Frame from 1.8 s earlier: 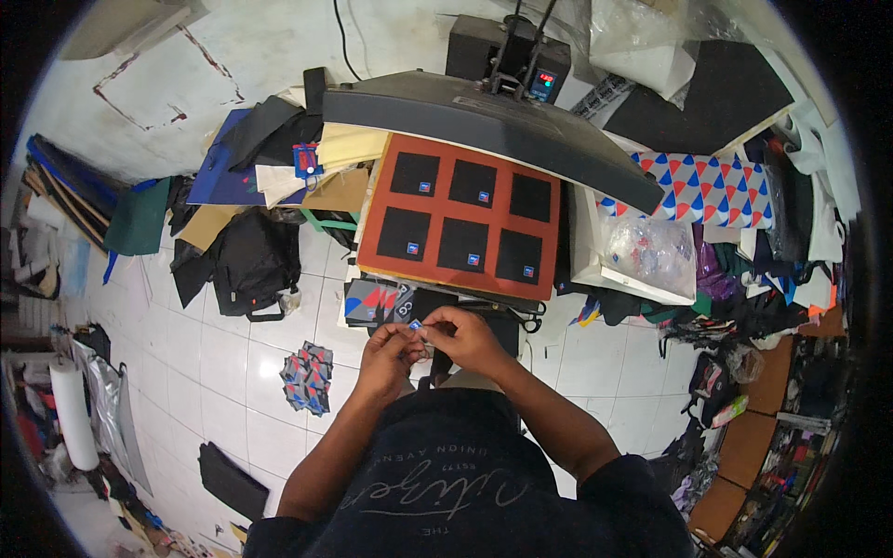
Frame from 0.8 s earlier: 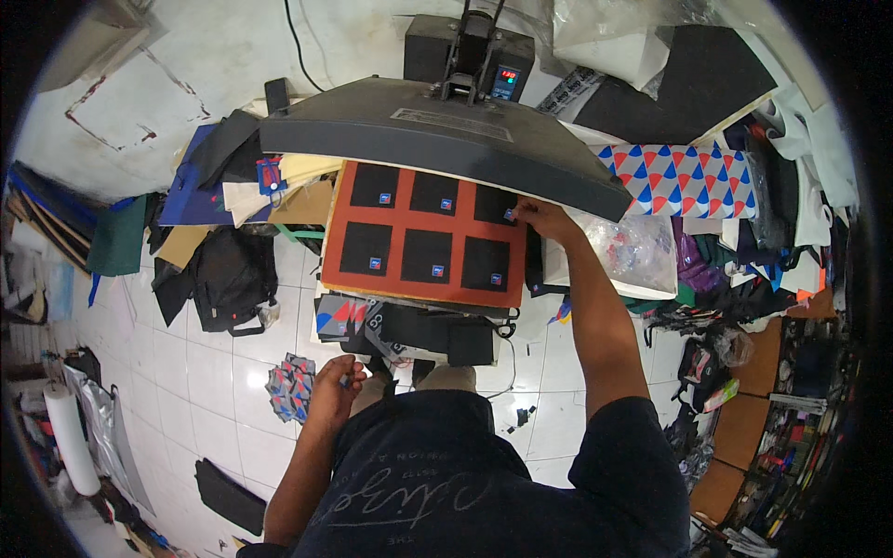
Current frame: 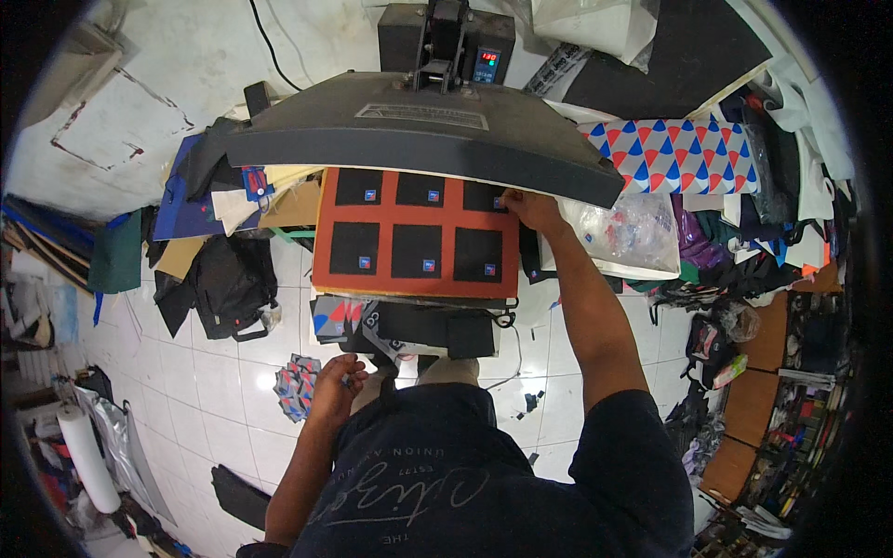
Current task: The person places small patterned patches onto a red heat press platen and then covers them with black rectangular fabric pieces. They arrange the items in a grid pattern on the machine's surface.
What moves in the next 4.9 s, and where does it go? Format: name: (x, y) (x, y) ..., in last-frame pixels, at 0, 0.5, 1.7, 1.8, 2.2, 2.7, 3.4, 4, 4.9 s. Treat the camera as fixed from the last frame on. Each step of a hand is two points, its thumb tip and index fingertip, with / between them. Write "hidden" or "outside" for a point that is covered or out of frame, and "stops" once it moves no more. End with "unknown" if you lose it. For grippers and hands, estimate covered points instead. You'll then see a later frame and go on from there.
left hand: (348, 358)/(353, 357) (346, 362)/(351, 359) (358, 352)/(368, 351) (363, 345)/(374, 345) (384, 361)/(391, 360) (403, 405)/(408, 388) (578, 356)/(594, 350) (454, 361)/(450, 358) (411, 409)/(406, 405)
right hand: (503, 198)/(509, 194) (501, 200)/(508, 195) (453, 283)/(458, 279) (422, 323)/(426, 320) (398, 350)/(377, 362) (389, 370)/(363, 379) (577, 311)/(565, 320) (613, 215)/(602, 210) (612, 244)/(626, 219)

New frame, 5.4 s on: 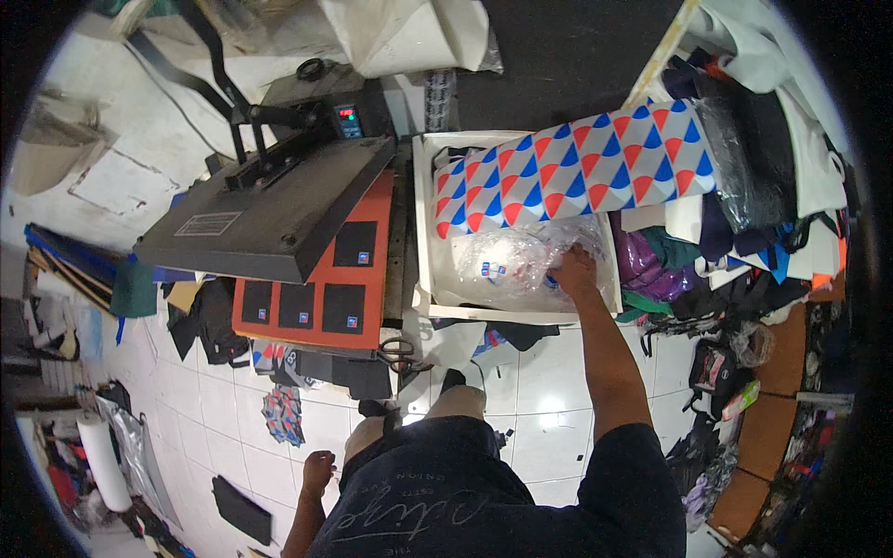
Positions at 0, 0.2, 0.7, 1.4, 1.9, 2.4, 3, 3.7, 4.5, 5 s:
stack of red, blue and grey patterned transfer sheets: hidden hidden (561, 268) (577, 267) (571, 297) (304, 401) (236, 431) (231, 397) (219, 377) (229, 395)
single grey transfer sheet with red and blue shapes: hidden hidden hidden hidden hidden hidden hidden (239, 381) (244, 331) (284, 297)
left hand: (332, 456)/(332, 455) (340, 454)/(339, 454) (342, 461)/(342, 459) (339, 441)/(337, 439) (348, 420)/(355, 412) (292, 405)/(301, 389) (223, 431)/(228, 421) (220, 403)/(223, 391) (215, 383)/(221, 379) (224, 398)/(229, 395)
right hand: (550, 274)/(565, 254) (548, 277)/(562, 261) (556, 263)/(571, 253) (591, 254)/(601, 237) (585, 306)/(589, 289) (320, 410)/(330, 381) (257, 427)/(262, 418) (253, 388)/(257, 384) (252, 319)/(259, 317) (291, 281)/(300, 278)

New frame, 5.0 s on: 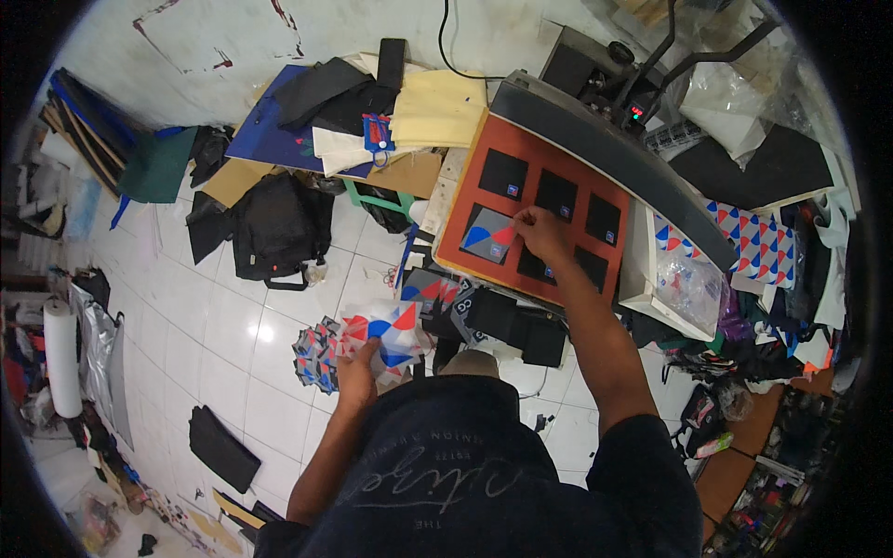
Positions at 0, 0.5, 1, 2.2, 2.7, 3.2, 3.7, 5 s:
stack of red, blue and grey patterned transfer sheets: (381, 336) (385, 334) (386, 334) (390, 336) (389, 336) (389, 339) (390, 339) (412, 342)
single grey transfer sheet with red and blue shapes: (490, 234) (489, 234) (487, 233) (489, 232) (489, 233) (489, 234) (482, 235) (422, 321)
left hand: (375, 339)/(374, 334) (378, 340)/(378, 334) (383, 342)/(380, 332) (386, 342)/(384, 332) (385, 342)/(385, 335) (383, 343)/(384, 339) (385, 345)/(383, 341) (387, 329)/(409, 319)
right hand: (514, 222)/(519, 222) (513, 224)/(518, 223) (513, 221)/(518, 221) (503, 248)/(514, 234) (512, 238)/(524, 225) (514, 234)/(525, 226) (514, 229)/(526, 222) (448, 326)/(459, 322)

